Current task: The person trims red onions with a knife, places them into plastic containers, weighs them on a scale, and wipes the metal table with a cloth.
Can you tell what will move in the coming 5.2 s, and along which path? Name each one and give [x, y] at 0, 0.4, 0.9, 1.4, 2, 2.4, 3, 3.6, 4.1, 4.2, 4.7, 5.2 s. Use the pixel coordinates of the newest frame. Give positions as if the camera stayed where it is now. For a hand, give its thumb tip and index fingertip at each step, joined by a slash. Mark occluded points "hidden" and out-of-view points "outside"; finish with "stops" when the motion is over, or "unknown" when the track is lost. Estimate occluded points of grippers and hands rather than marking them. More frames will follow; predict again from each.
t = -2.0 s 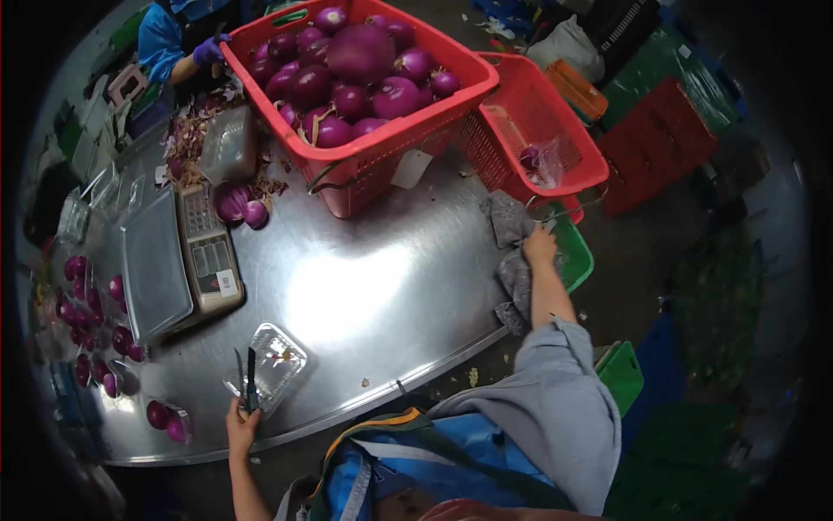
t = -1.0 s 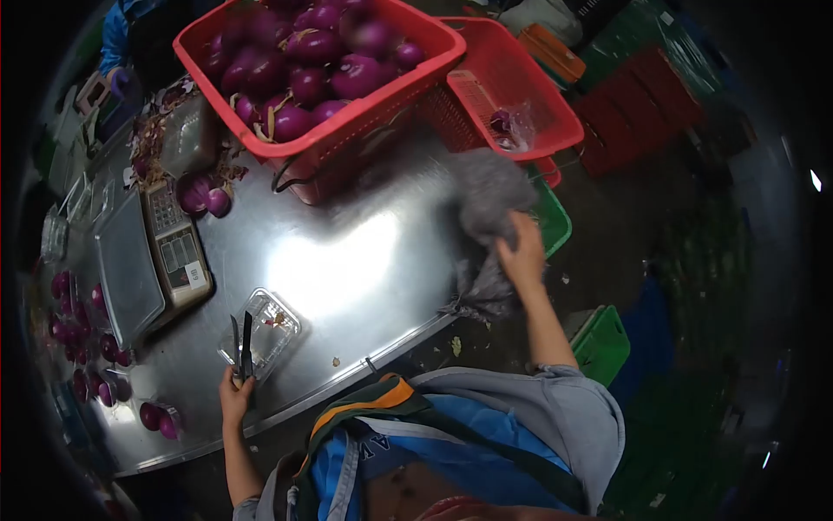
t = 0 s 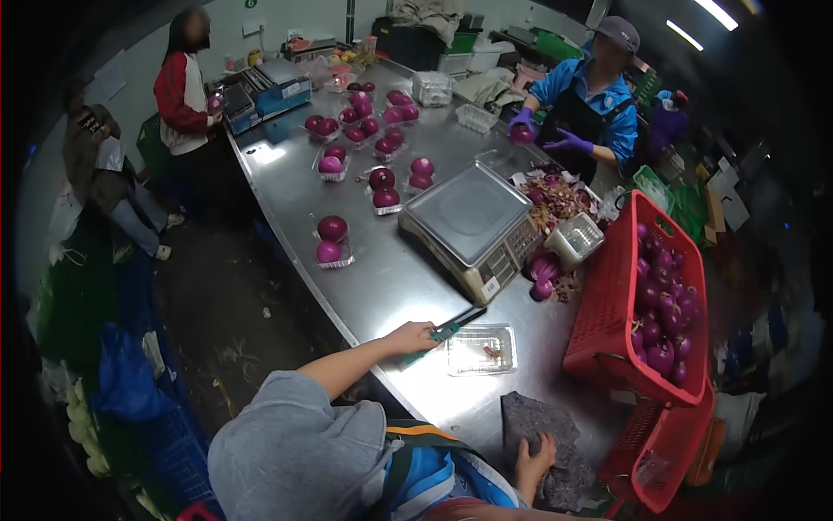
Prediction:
teal-handled knife: [446, 330] [455, 348] [507, 412] [484, 407] [468, 411] stops
curved knife with wooden handle: [421, 340] [414, 341] [396, 307] [421, 327] [385, 338] [285, 346] [222, 265] [243, 186] [267, 169] [267, 169] [267, 169] hidden
left hand: [435, 347]/[434, 334] [420, 345]/[424, 344] [391, 321]/[400, 316] [408, 339]/[417, 329] [338, 347]/[348, 335] [235, 387]/[229, 369] [172, 361]/[176, 364] [123, 297]/[135, 295] [110, 286]/[121, 284] [110, 280]/[121, 278] [147, 253]/[149, 247] [130, 252]/[130, 247]
right hand: [522, 445]/[539, 433] [429, 368]/[440, 357] [485, 416]/[486, 415] [463, 410]/[470, 411] [369, 369]/[375, 357] [288, 370]/[289, 366] [211, 278]/[215, 282] [234, 186]/[234, 187] [252, 182]/[252, 183] [243, 197]/[243, 199] [235, 257]/[238, 258] [222, 274]/[231, 273]

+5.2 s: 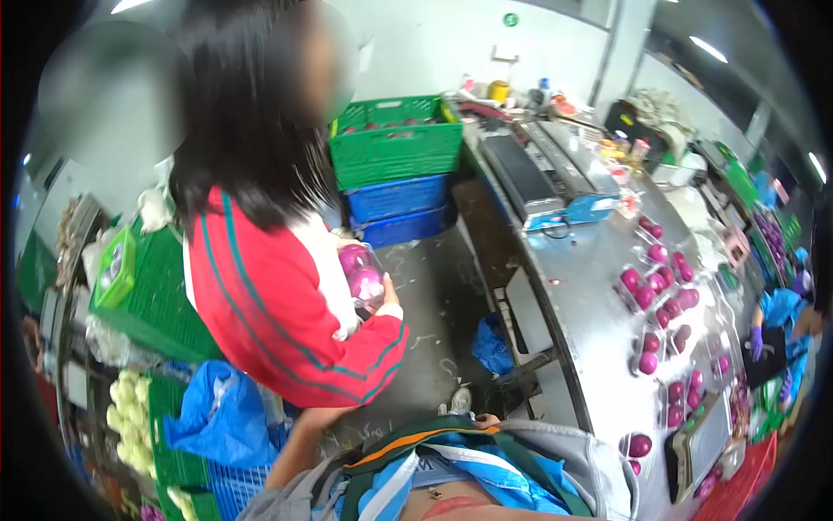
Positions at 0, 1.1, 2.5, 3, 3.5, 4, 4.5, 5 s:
small bright purple onion: [633, 468] [633, 468] [633, 468] [633, 468] [633, 468] [633, 468] outside outside
left hand: [355, 401]/[347, 378] [610, 499]/[613, 496] outside outside unknown
right hand: [468, 423]/[473, 417] outside outside unknown

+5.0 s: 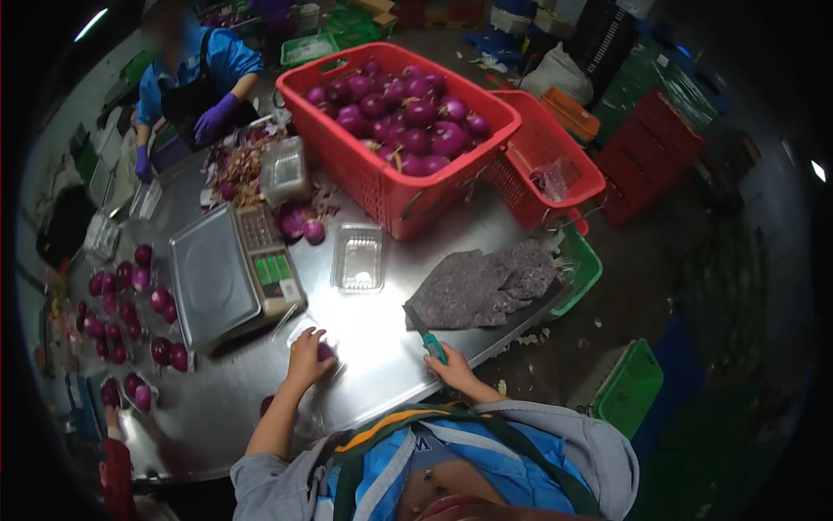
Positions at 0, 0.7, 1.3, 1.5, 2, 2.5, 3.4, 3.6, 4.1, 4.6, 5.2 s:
gray cloth: [482, 287] [482, 287] [482, 287] [487, 281] [469, 252] stops
teal-handled knife: [429, 341] [520, 271] [514, 237] [482, 285] [475, 249] [463, 336] [464, 355] [463, 356] [473, 318] [417, 354] [406, 357]
clear plastic container: [289, 415] [289, 415] [289, 415] [289, 415] [289, 415] [289, 415] [289, 415] [289, 415] [289, 415] [288, 413] [169, 437]
dark red onion: [268, 406] [268, 406] [268, 406] [268, 406] [268, 406] [268, 406] [268, 406] [268, 406] [268, 406] [269, 413] [159, 427]
large red onion: hidden [445, 102] [485, 168] [437, 283] [409, 326] [431, 346] [416, 362] [423, 360] [409, 370] [300, 412] [174, 446]
left hand: [331, 360]/[322, 332] [412, 119]/[431, 103] [454, 192]/[437, 157] [415, 299]/[428, 276] [404, 345]/[399, 317] [446, 370]/[416, 331] [428, 376]/[399, 342] [434, 374]/[405, 338] [420, 384]/[395, 351] [321, 411]/[293, 395] [255, 337]/[241, 322]
right hand: [425, 358]/[428, 350] [508, 298]/[504, 285] [489, 250]/[487, 238] [470, 311]/[474, 278] [464, 272]/[464, 249] [454, 360]/[447, 325] [452, 371]/[444, 340] [452, 376]/[445, 337] [472, 328]/[472, 309] [420, 359]/[419, 348] [412, 364]/[411, 352]

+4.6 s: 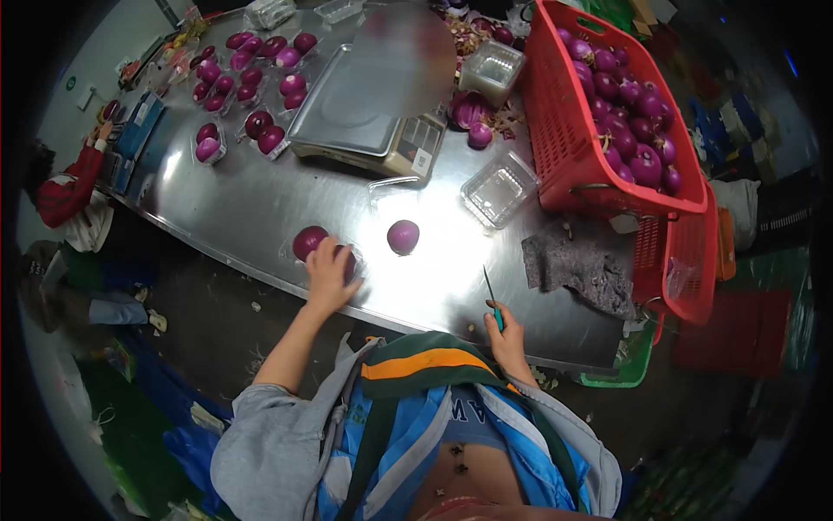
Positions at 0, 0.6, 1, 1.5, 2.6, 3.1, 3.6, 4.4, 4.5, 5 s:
teal-handled knife: [496, 310] [480, 306] [537, 327] [610, 325] [559, 316] [545, 327] [564, 332] [530, 332] [534, 334] [581, 328]
clear plastic container: [327, 257] [195, 194] stops
dark red onion: [310, 242] [194, 181] stops
large red onion: [341, 264] [192, 204] stops
round red onion: hidden hidden [638, 141] [651, 169] [508, 306] [507, 301] [511, 312] [492, 299] [497, 304] [485, 314]
left hand: [357, 280]/[348, 247] [364, 171]/[366, 148] [631, 153]/[647, 129] [661, 200]/[670, 151] [529, 326]/[526, 280] [524, 327]/[530, 279] [521, 339]/[532, 291] [502, 330]/[516, 274] [506, 333]/[522, 279] [495, 335]/[517, 292]
right hand: [485, 315]/[490, 305] [473, 312]/[479, 302] [528, 328]/[532, 321] [603, 321]/[606, 311] [539, 309]/[545, 301] [531, 336]/[557, 300] [555, 336]/[566, 317] [516, 339]/[545, 303] [521, 341]/[550, 306] [575, 331]/[584, 323]

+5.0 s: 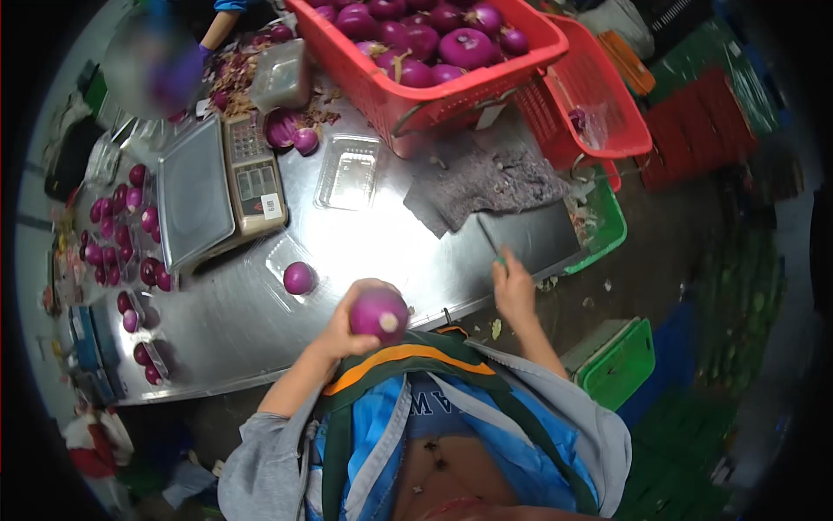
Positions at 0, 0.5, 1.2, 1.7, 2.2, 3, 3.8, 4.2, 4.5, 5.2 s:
teal-handled knife: [498, 254] [434, 279] [490, 252] [513, 249] [522, 238] [490, 279] [446, 319] [481, 246] stops
clear plastic container: [294, 270] [294, 270] [294, 270] [294, 270] [294, 270] [294, 270] [294, 270] [294, 270] [294, 322] [285, 346]
small bright purple onion: [298, 277] [298, 277] [298, 277] [298, 277] [298, 277] [298, 277] [298, 277] [298, 277] [304, 321] [281, 351]
round red onion: [379, 315] [274, 275] hidden hidden hidden [283, 319] [283, 319] [283, 319] [271, 321] [261, 363]
round purple-red onion: hidden hidden hidden [439, 20] [384, 49] [404, 295] [402, 302] [381, 312] [376, 295] [297, 310]
left hand: [380, 343]/[383, 283] [288, 280]/[266, 259] [413, 94]/[424, 65] [454, 30]/[449, 4] [421, 8]/[448, 6] [434, 326]/[420, 268] [423, 335]/[408, 285] [388, 328]/[366, 301] [310, 331]/[295, 306] [311, 347]/[282, 322]
right hand: [492, 263]/[500, 245] [426, 288]/[429, 270] [490, 250]/[487, 237] [514, 240]/[511, 231] [527, 237]/[522, 223] [492, 280]/[482, 261] [437, 338]/[445, 286] [444, 284]/[454, 250] [354, 319]/[355, 280] [290, 298]/[287, 273]

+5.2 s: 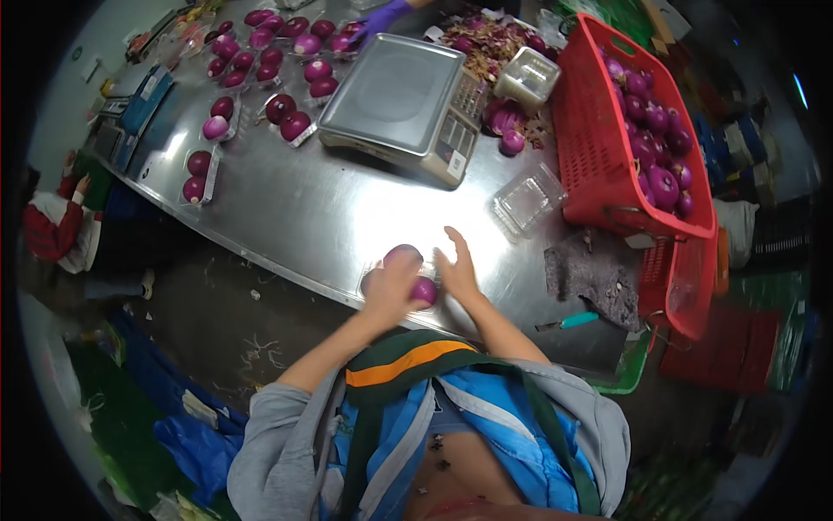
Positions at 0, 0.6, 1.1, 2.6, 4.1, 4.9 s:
clear plastic container: [527, 201] [527, 201] [533, 202] [510, 245] [495, 274] [511, 270]
clear plastic container: [400, 285] [225, 184] stops
small bright purple onion: [423, 292] [223, 193] stops
round red onion: [374, 283] [220, 171] stops
round purple-red onion: [404, 259] [228, 176] stops
left hand: [424, 304]/[421, 265] [422, 217]/[434, 200] [507, 219]/[503, 220] [430, 281]/[445, 241] [513, 303]/[531, 258] [491, 298]/[482, 281]
right hand: [437, 251]/[448, 230] [501, 289]/[505, 277] [534, 335]/[540, 324] [489, 289]/[493, 276] [500, 318]/[509, 314] [521, 309]/[531, 297]

